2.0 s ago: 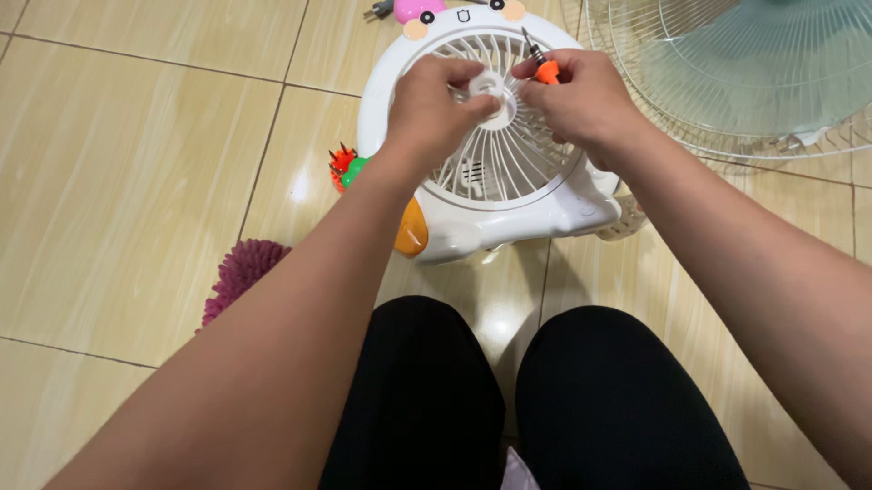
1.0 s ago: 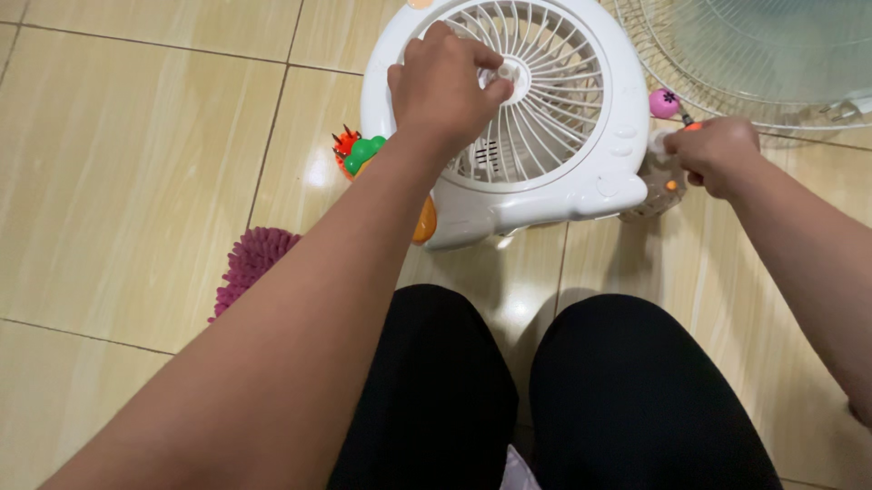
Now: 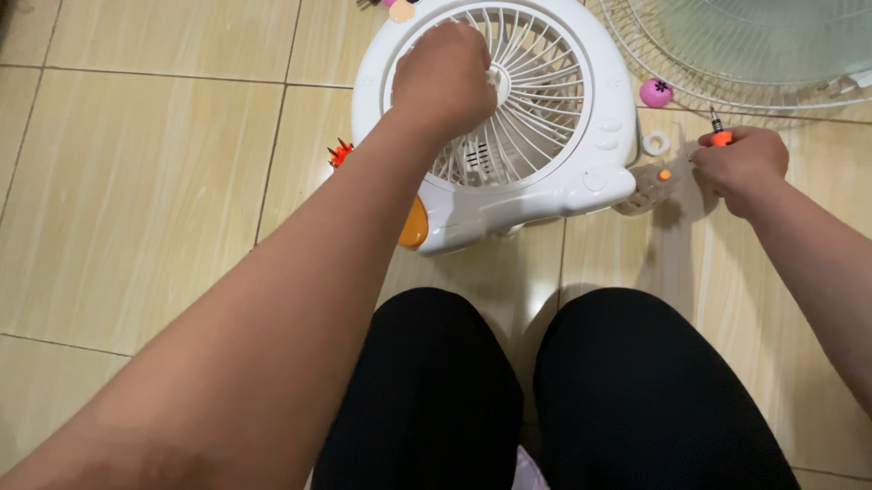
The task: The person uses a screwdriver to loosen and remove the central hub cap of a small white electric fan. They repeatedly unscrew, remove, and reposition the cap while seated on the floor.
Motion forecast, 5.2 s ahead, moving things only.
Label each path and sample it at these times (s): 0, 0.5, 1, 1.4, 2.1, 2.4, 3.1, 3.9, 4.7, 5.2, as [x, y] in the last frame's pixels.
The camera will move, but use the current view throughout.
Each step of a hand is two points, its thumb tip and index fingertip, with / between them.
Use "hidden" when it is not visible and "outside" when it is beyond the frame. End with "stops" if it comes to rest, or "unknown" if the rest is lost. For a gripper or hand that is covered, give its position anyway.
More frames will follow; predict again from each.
orange and black screwdriver: [723, 140] [732, 144] [718, 152] [711, 54] [491, 39] [490, 41] [515, 33] [486, 47] [473, 47] [486, 47]
small white cartoon fan: [492, 106] [485, 108] [488, 110] [476, 111] [467, 110] stops
left hand: [475, 87]/[480, 70] [478, 96]/[470, 75] [483, 97]/[473, 75] [474, 99]/[463, 76] [474, 87]/[459, 76] [477, 89]/[462, 78] [473, 98]/[463, 80] stops
right hand: [696, 158]/[704, 150] [707, 160]/[714, 154] [687, 163]/[700, 167] [683, 68]/[691, 80] [472, 81]/[481, 64] [469, 81]/[482, 66] [504, 53]/[519, 38] [494, 58]/[489, 39] [476, 64]/[483, 18] [479, 25]/outside

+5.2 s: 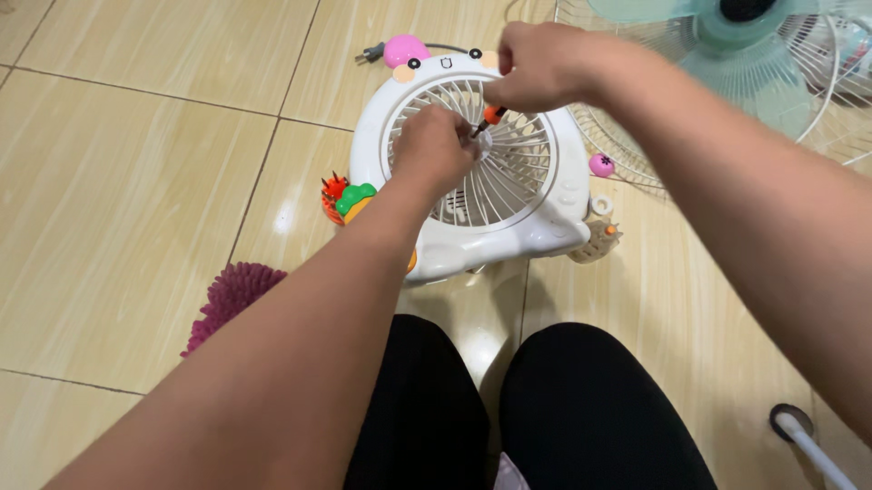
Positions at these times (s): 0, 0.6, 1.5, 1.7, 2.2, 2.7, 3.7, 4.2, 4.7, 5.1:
orange and black screwdriver: [496, 112] [493, 115] [486, 97] [493, 86] [487, 86] [488, 88] [488, 92] [487, 71] [503, 73] [497, 75]
left hand: [475, 153]/[469, 140] [476, 154]/[468, 143] [476, 150]/[465, 132] [472, 144]/[472, 130] [464, 141]/[455, 144] [464, 142]/[458, 140] [480, 129]/[480, 115] [489, 114]/[495, 103] [495, 113]/[496, 89] [490, 104]/[498, 95]
right hand: [495, 93]/[513, 73] [482, 78]/[513, 70] [471, 91]/[486, 88] [498, 95]/[489, 68] [490, 94]/[483, 64] [477, 90]/[500, 61] [489, 80]/[483, 61] [464, 86]/[487, 60] [492, 85]/[504, 62] [493, 94]/[507, 60]

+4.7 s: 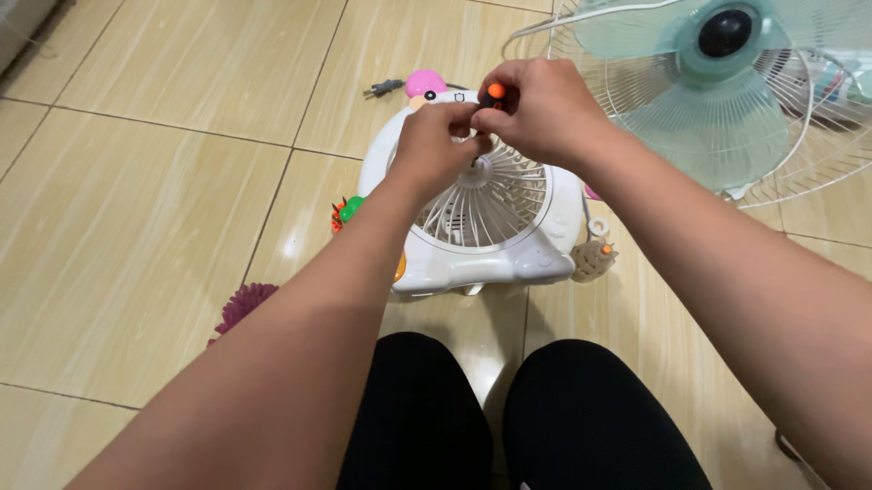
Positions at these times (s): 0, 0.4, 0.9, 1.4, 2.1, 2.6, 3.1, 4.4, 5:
orange and black screwdriver: [490, 109] [485, 111] [489, 107] [484, 114] [486, 132] [478, 124] [474, 131] [481, 127] [479, 136]
left hand: [484, 145]/[485, 123] [479, 137]/[487, 129] [496, 141]/[487, 112] [486, 138]/[487, 129] [471, 177]/[468, 161] [473, 180]/[465, 169] [470, 175]/[461, 164] [472, 182]/[445, 152] [476, 169]/[462, 158]
right hand: [480, 121]/[491, 99] [481, 128]/[494, 97] [481, 113]/[503, 102] [487, 116]/[475, 92] [477, 116]/[514, 114] [474, 109]/[473, 98] [465, 118]/[492, 103] [490, 131]/[488, 112] [479, 118]/[504, 119]

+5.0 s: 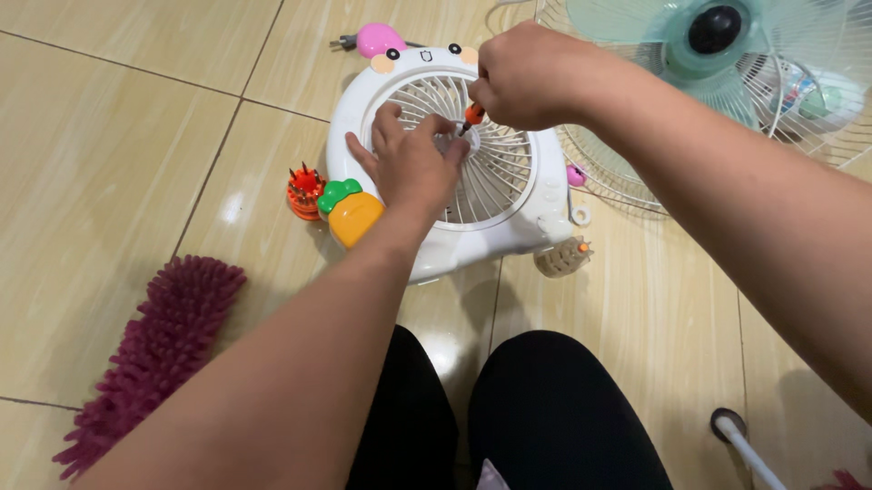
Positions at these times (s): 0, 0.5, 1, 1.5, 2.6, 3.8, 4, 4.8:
orange and black screwdriver: [476, 112] [475, 115] [477, 104] [482, 107] [474, 90] [478, 84] [483, 84] [489, 83]
right hand: [479, 90]/[503, 95] [474, 97]/[511, 80] [478, 97]/[511, 75] [479, 83]/[524, 95] [478, 86]/[467, 58] [463, 76]/[488, 62] [460, 74]/[499, 70] [496, 79]/[490, 56]

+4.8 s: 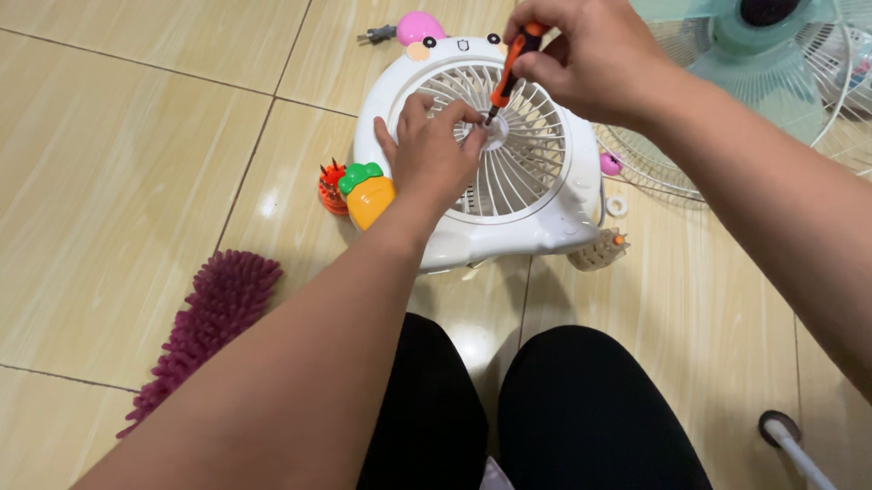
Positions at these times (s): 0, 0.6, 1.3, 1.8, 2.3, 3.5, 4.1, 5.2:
right hand: [520, 67]/[513, 43] [503, 72]/[504, 54] [502, 66]/[513, 50] [515, 75]/[522, 48] [508, 76]/[511, 51] [514, 66]/[528, 36] [511, 68]/[507, 41] [502, 65]/[539, 61]

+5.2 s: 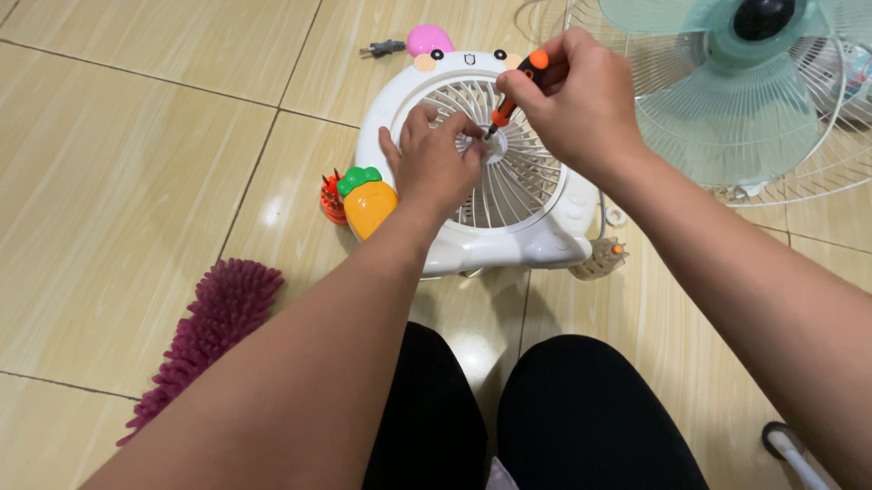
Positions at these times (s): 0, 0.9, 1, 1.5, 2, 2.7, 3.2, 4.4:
orange and black screwdriver: [516, 94] [506, 91] [506, 92] [510, 85] [555, 81] [690, 147] [639, 113] [523, 99]
left hand: [480, 150]/[476, 137] [485, 148]/[479, 135] [485, 149]/[480, 133] [487, 149]/[482, 134] [496, 152]/[480, 137] [496, 139]/[489, 137] [493, 143]/[489, 139] [487, 146]/[483, 131]
right hand: [504, 76]/[541, 72] [513, 78]/[504, 57] [517, 78]/[511, 56] [503, 64]/[524, 51] [573, 43]/[577, 60] [745, 141]/[718, 154] [683, 72]/[667, 94] [560, 69]/[531, 83]

